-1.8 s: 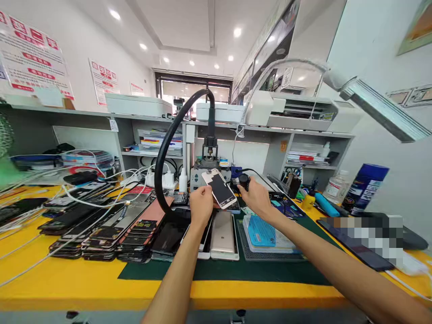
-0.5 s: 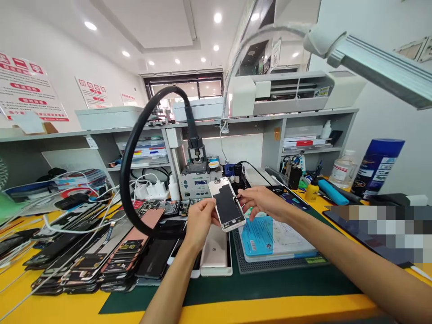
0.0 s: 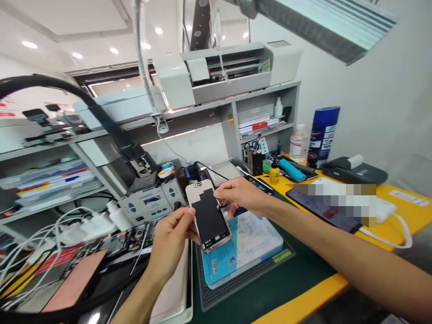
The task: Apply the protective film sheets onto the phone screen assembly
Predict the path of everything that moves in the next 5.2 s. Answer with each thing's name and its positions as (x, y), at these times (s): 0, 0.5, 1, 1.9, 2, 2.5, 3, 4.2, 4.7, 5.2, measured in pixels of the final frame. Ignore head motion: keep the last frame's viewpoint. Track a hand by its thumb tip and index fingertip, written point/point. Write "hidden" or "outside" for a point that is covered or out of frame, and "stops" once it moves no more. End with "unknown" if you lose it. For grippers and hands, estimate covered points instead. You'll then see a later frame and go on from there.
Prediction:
silver screen backlight panel with black backing: (208, 215) (209, 220) (203, 222) (195, 218) (197, 217) (201, 218) (200, 218) (205, 227) stops
left hand: (198, 210)/(201, 219) (200, 216)/(205, 227) (197, 215)/(201, 235) (185, 214)/(191, 225) (187, 215)/(194, 222) (191, 217)/(196, 222) (189, 217)/(196, 224) (187, 212)/(197, 221) (192, 213)/(195, 221) (191, 210)/(196, 224)
right hand: (211, 196)/(218, 203) (214, 202)/(216, 208) (208, 202)/(214, 209) (209, 207)/(215, 216) (211, 206)/(215, 216) (214, 209)/(222, 218) (211, 212)/(219, 218) (208, 210)/(216, 217) stops

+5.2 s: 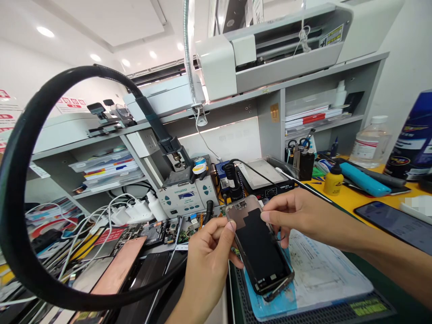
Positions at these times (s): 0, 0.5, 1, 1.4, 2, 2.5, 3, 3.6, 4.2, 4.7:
silver screen backlight panel with black backing: (259, 246) (259, 245) (256, 243) (253, 241) (258, 253) (270, 277) (263, 284) (266, 290) stops
thin phone screen bezel frame: hidden hidden (262, 239) (260, 236) (268, 213) (268, 211) (265, 221) (258, 226) (246, 220) (245, 216)
left hand: (238, 219)/(242, 235) (239, 220)/(242, 234) (233, 220)/(239, 231) (229, 217)/(234, 225) (235, 223)/(238, 231) (250, 241)/(249, 249) (242, 239)/(243, 252) (237, 232)/(240, 237) (240, 222)/(241, 221) (237, 221)/(240, 223)
right hand: (258, 220)/(263, 230) (257, 219)/(262, 229) (257, 211)/(266, 226) (260, 205)/(263, 220) (270, 186)/(268, 193) (269, 190)/(267, 192) (265, 196)/(263, 199) (260, 201)/(262, 209) (258, 208)/(252, 206) (257, 212)/(254, 212)

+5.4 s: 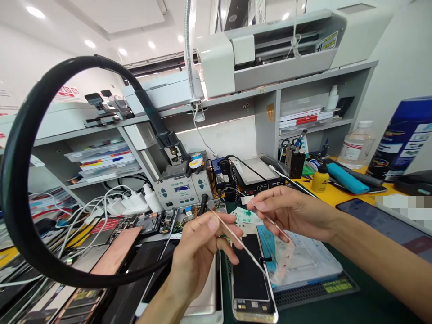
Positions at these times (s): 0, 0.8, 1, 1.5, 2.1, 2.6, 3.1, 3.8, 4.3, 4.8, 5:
thin phone screen bezel frame: (253, 234) (250, 220) (253, 217) (253, 215) (249, 214) (242, 207) (241, 195) (237, 201) (239, 207) (239, 203) (237, 200)
left hand: (218, 218)/(238, 221) (218, 215)/(232, 202) (227, 222)/(232, 201) (235, 222)/(226, 199) (240, 230)/(227, 202) (221, 213)/(209, 193) (210, 203)/(205, 192) (199, 200)/(203, 193) (199, 199)/(206, 194) (209, 205)/(208, 191) (212, 206)/(205, 190)
right hand: (255, 209)/(249, 210) (255, 217)/(245, 214) (258, 211)/(246, 208) (260, 210)/(251, 205) (257, 208)/(251, 206) (260, 191)/(249, 196) (274, 187)/(256, 181) (262, 196)/(253, 197) (263, 217)/(256, 218) (260, 193)/(249, 198) (254, 190)/(250, 193)

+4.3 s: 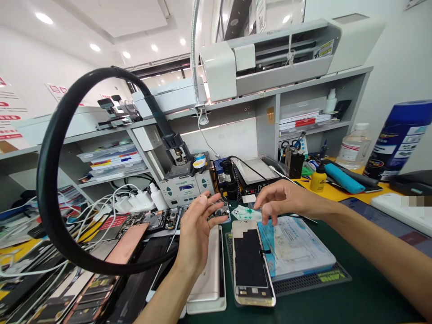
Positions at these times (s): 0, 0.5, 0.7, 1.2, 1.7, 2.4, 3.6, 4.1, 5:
thin phone screen bezel frame: (241, 203) (241, 200) (239, 197) (244, 207) (245, 213) (241, 216) (235, 213) stops
left hand: (204, 196)/(210, 192) (213, 201)/(212, 189) (216, 202)/(209, 188) (221, 202)/(225, 202) (225, 202)/(227, 207) (227, 209)/(231, 214) (228, 216)/(232, 213) (229, 217)/(234, 215) (228, 217)/(234, 217)
right hand: (262, 212)/(256, 213) (259, 190)/(249, 195) (255, 188)/(251, 191) (254, 190)/(248, 185) (251, 195)/(252, 199) (251, 199)/(247, 203) (250, 201)/(245, 203) (251, 201)/(247, 204) (247, 203)/(250, 208)

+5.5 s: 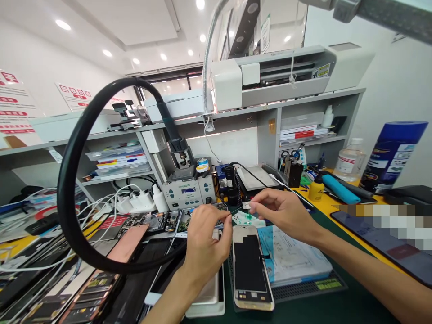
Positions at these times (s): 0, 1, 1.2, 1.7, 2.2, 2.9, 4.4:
thin phone screen bezel frame: (236, 213) (237, 201) (237, 201) (243, 220) (253, 203) (257, 202) (255, 220)
left hand: (227, 219)/(233, 219) (208, 198)/(210, 198) (211, 199)/(213, 199) (221, 203)/(224, 206) (240, 233)/(233, 232) (275, 283)/(247, 258) (170, 245)/(181, 228)
right hand: (251, 205)/(251, 209) (255, 190)/(252, 191) (255, 191)/(253, 193) (249, 213)/(248, 216) (256, 192)/(254, 194) (256, 189)/(252, 191) (254, 208)/(253, 213)

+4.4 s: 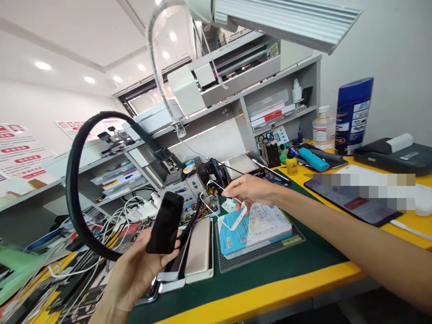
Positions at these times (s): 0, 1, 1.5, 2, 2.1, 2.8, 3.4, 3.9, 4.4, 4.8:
silver screen backlight panel with black backing: hidden hidden hidden hidden hidden (200, 183) (213, 196) (208, 190) (194, 185) (185, 184)
thin phone screen bezel frame: (225, 203) (162, 228) (164, 230) hidden hidden hidden hidden hidden hidden hidden
dark glass phone display panel: (166, 223) outside outside outside outside (203, 182) (221, 187) (219, 181) (221, 173) (221, 182)
left hand: (158, 236)/(170, 222) outside unknown
right hand: (223, 194)/(224, 198) (140, 215)/(145, 214) (147, 220)/(153, 218) (150, 209)/(156, 206) (152, 204)/(157, 201) (205, 186)/(202, 189) (215, 196)/(218, 188) (218, 185)/(215, 177) (223, 174)/(215, 172) (222, 176)/(213, 180)

